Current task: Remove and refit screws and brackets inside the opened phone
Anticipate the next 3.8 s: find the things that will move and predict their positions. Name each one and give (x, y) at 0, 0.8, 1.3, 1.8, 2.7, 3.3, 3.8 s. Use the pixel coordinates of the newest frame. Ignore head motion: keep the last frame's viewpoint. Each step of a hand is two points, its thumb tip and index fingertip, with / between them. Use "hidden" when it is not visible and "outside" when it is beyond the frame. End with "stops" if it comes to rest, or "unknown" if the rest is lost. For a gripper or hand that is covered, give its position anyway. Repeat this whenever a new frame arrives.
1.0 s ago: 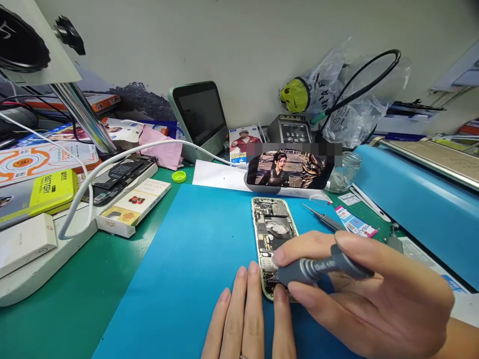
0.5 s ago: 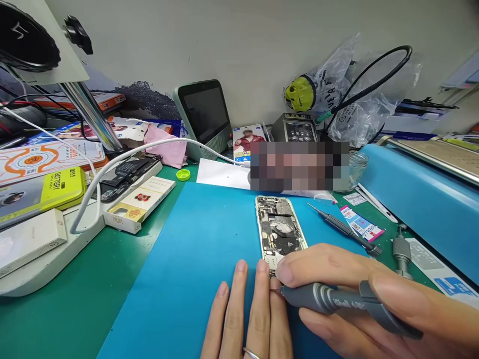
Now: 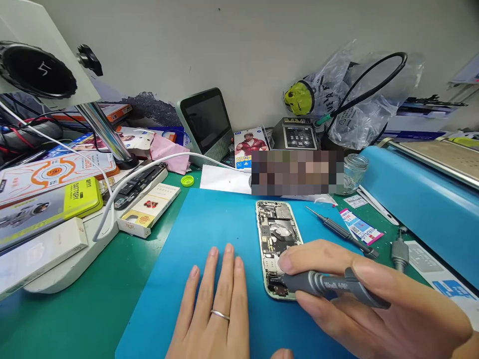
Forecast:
grey precision screwdriver: (331, 285) (300, 242) (298, 242) (297, 239) (295, 239) stops
left hand: (251, 311)/(241, 257) (278, 336)/(271, 276) outside/(281, 282) stops
right hand: (302, 281)/(290, 266) (286, 254)/(297, 215) (287, 251)/(297, 213) (286, 249)/(299, 210) (285, 252)/(296, 215) (286, 251)/(298, 213) (284, 251)/(292, 217)

